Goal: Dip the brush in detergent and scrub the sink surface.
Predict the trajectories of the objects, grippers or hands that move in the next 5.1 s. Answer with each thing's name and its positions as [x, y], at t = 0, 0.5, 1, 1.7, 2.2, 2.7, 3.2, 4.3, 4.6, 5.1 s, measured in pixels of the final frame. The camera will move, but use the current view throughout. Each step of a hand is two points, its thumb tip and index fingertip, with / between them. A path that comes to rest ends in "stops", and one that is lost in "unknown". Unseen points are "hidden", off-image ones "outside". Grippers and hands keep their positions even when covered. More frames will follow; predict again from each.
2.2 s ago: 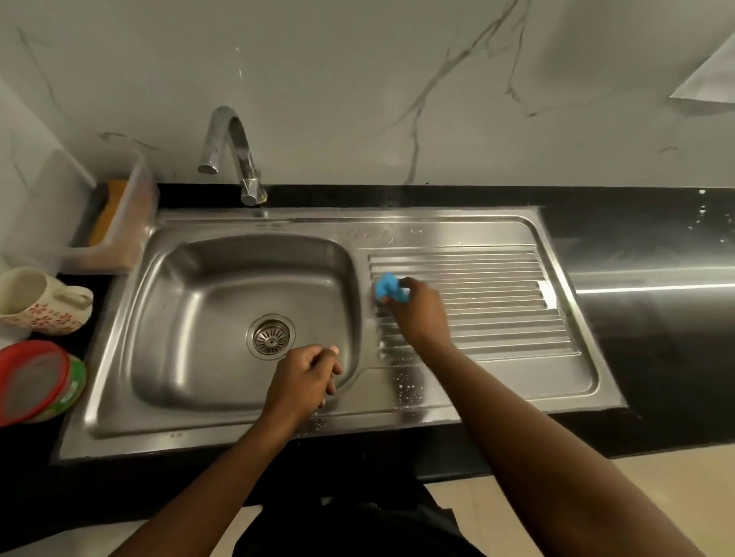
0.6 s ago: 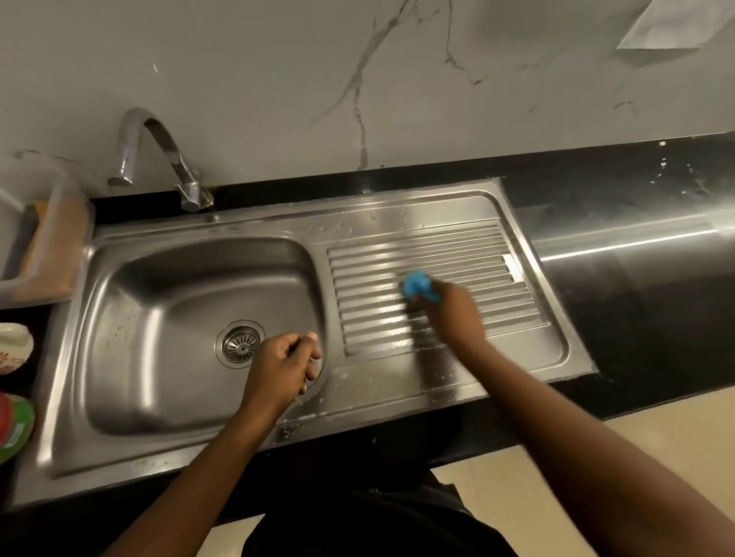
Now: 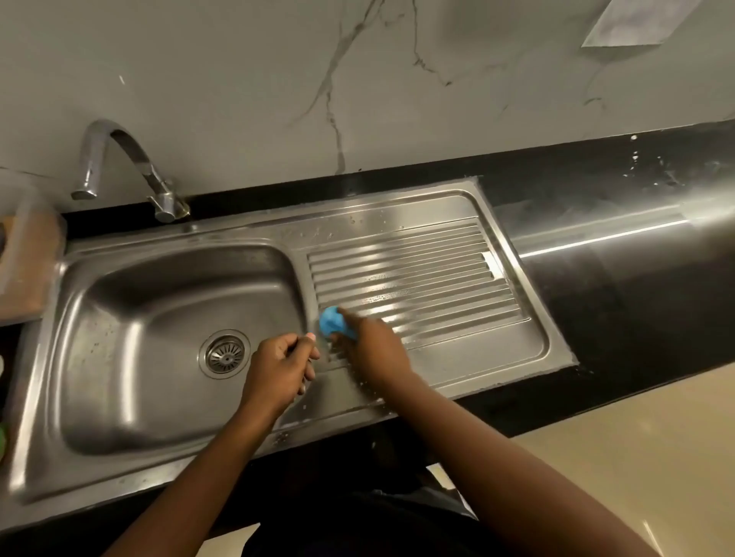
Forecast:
blue dish brush: [336, 324] [488, 268] [497, 258] [491, 246] [422, 254] [508, 271] [488, 229] [486, 228] [423, 234] [484, 229]
left hand: [310, 334]/[317, 358] [345, 331]/[350, 355] [367, 319]/[374, 342] [372, 317]/[379, 341] [370, 315]/[378, 338] [369, 310]/[377, 332] [374, 303]/[382, 324] [353, 305]/[362, 325] stops
right hand: [334, 333]/[340, 305] [482, 277]/[486, 275] [495, 268]/[499, 261] [492, 254]/[496, 246] [420, 263]/[421, 257] [505, 277]/[513, 269] [485, 234]/[493, 227] [482, 235]/[490, 229] [420, 242]/[418, 241] [483, 238]/[489, 234]

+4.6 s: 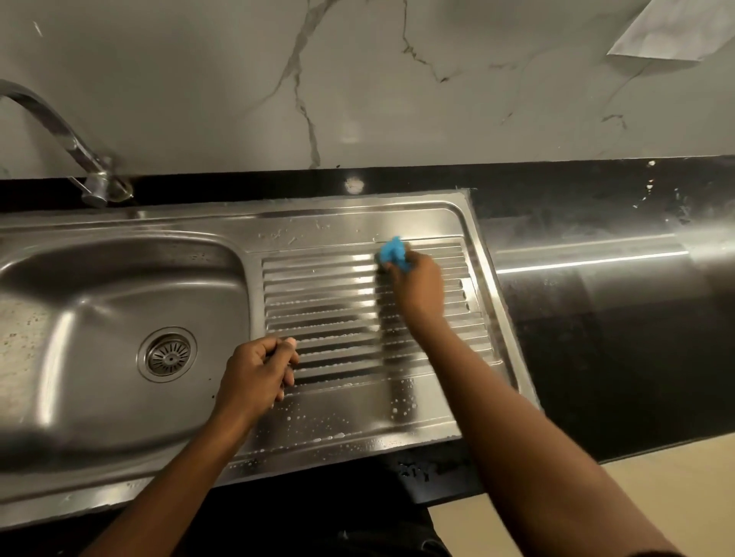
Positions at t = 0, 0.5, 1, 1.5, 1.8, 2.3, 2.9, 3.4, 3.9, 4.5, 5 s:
blue dish brush: [394, 254] [465, 255] [309, 285] [408, 276] [257, 281] [384, 260] [303, 262] [318, 258] [377, 254] [266, 264] [241, 355]
left hand: [291, 338]/[298, 363] [295, 339]/[301, 363] [254, 343]/[264, 368] [244, 359]/[250, 384] [236, 360]/[242, 386] [233, 356]/[239, 383] [224, 361]/[229, 389] [213, 357]/[220, 385] [244, 348]/[249, 375] [225, 361]/[233, 387] [189, 371]/[197, 397]
right hand: [388, 263]/[388, 261] [462, 265]/[471, 260] [308, 296]/[318, 271] [406, 287]/[406, 285] [257, 290]/[266, 267] [386, 273]/[391, 264] [304, 270]/[314, 246] [322, 266]/[325, 254] [377, 264]/[378, 257] [269, 271]/[275, 251] [244, 366]/[243, 325]

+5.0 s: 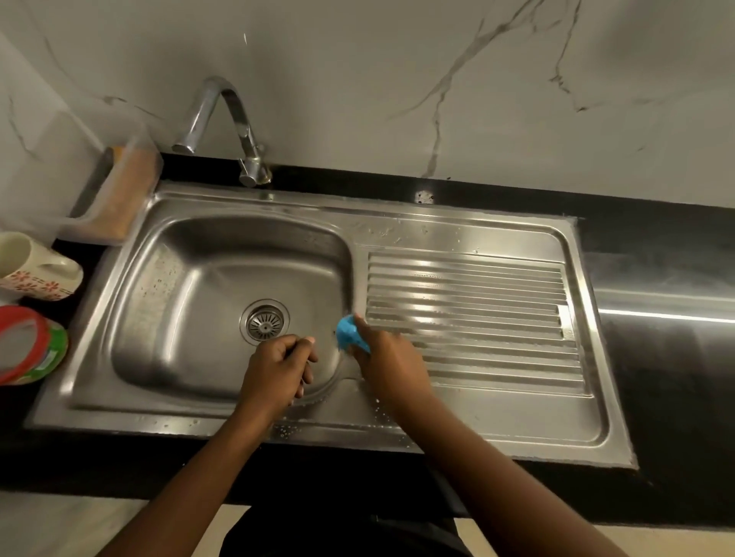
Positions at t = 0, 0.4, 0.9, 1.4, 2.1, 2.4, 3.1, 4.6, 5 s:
blue dish brush: [350, 334] [354, 262] [339, 354] [338, 349] [201, 321] [12, 327] outside outside [213, 249]
left hand: [310, 338]/[313, 362] [285, 342]/[289, 366] [282, 354]/[285, 378] [256, 358]/[261, 382] [134, 362]/[145, 388] [33, 389]/[54, 410] outside/[8, 421] [31, 387]/[51, 390] [178, 322]/[193, 337]
right hand: [352, 345]/[355, 308] [356, 271]/[362, 254] [338, 365]/[342, 330] [338, 360]/[340, 327] [204, 315]/[205, 331] [19, 309]/[30, 323] outside/[19, 340] outside/[11, 314] [218, 233]/[225, 250]

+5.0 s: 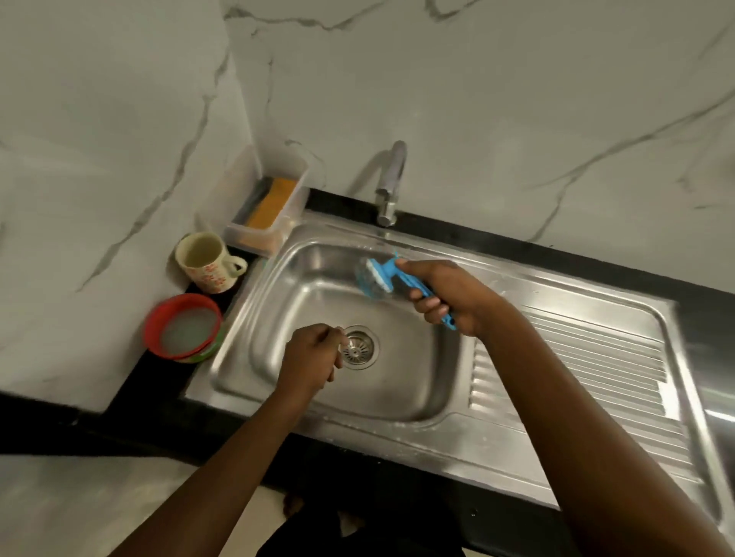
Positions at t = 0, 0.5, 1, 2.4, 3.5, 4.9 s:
blue dish brush: [387, 274] [554, 289] [508, 295] [594, 291] [649, 311] [522, 300]
left hand: [337, 331]/[347, 346] [458, 329]/[462, 347] [451, 327]/[454, 344] [484, 345]/[490, 359] [530, 365]/[535, 381] [544, 367]/[548, 384]
right hand: [400, 263]/[392, 277] [548, 293]/[560, 290] [505, 303]/[513, 293] [589, 298]/[594, 296] [645, 317]/[651, 312] [522, 308]/[526, 299]

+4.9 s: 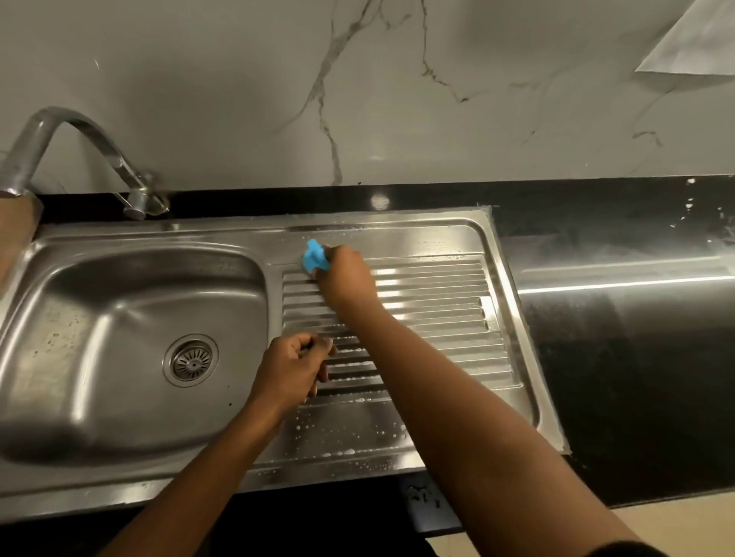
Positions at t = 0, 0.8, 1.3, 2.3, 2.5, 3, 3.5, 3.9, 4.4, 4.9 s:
blue dish brush: [316, 258] [501, 306] [475, 226] [473, 221] [451, 219] [273, 231] [272, 230] [99, 239] [226, 235] [55, 241]
left hand: [325, 336]/[335, 352] [341, 320]/[350, 335] [341, 317]/[351, 331] [330, 318]/[341, 332] [318, 320]/[328, 332] [265, 331]/[277, 344] [167, 353]/[179, 365] [77, 372]/[89, 384] [59, 368]/[67, 383] [27, 378]/[34, 390]
right hand: [315, 268]/[324, 256] [492, 316]/[506, 308] [469, 236]/[485, 227] [472, 233]/[478, 220] [445, 228]/[452, 222] [272, 241]/[279, 223] [273, 238]/[283, 217] [108, 247]/[106, 221] [225, 246]/[239, 220] [59, 249]/[64, 219]

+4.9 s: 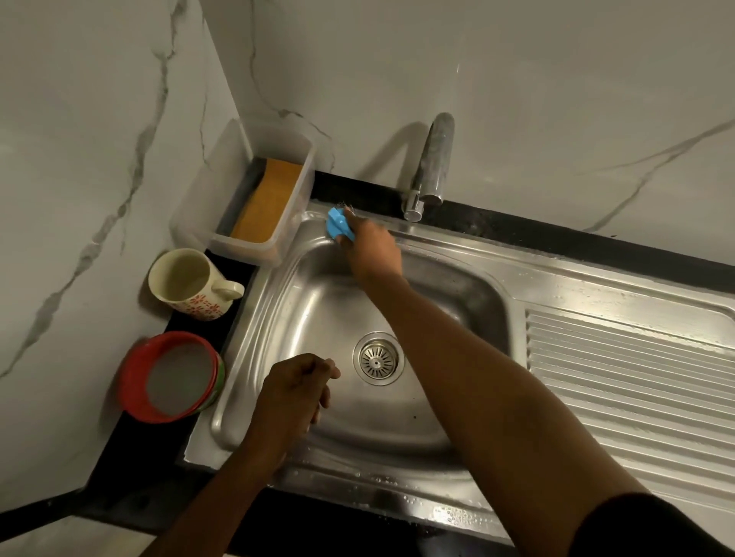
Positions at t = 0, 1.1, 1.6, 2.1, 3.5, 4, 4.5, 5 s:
blue dish brush: [339, 225] [390, 240] [337, 226] [259, 321] [252, 433] [251, 405] [246, 438] [264, 339]
left hand: [328, 360]/[339, 376] [300, 360]/[311, 374] [292, 311]/[291, 332] [173, 385]/[179, 404] [173, 418]/[166, 431] [155, 418]/[159, 430] [177, 408]/[178, 428] [186, 372]/[188, 382]
right hand: [343, 234]/[349, 205] [393, 249]/[403, 221] [333, 235]/[345, 212] [266, 320]/[261, 309] [254, 446]/[245, 405] [257, 417]/[250, 387] [246, 457]/[242, 427] [257, 353]/[270, 323]

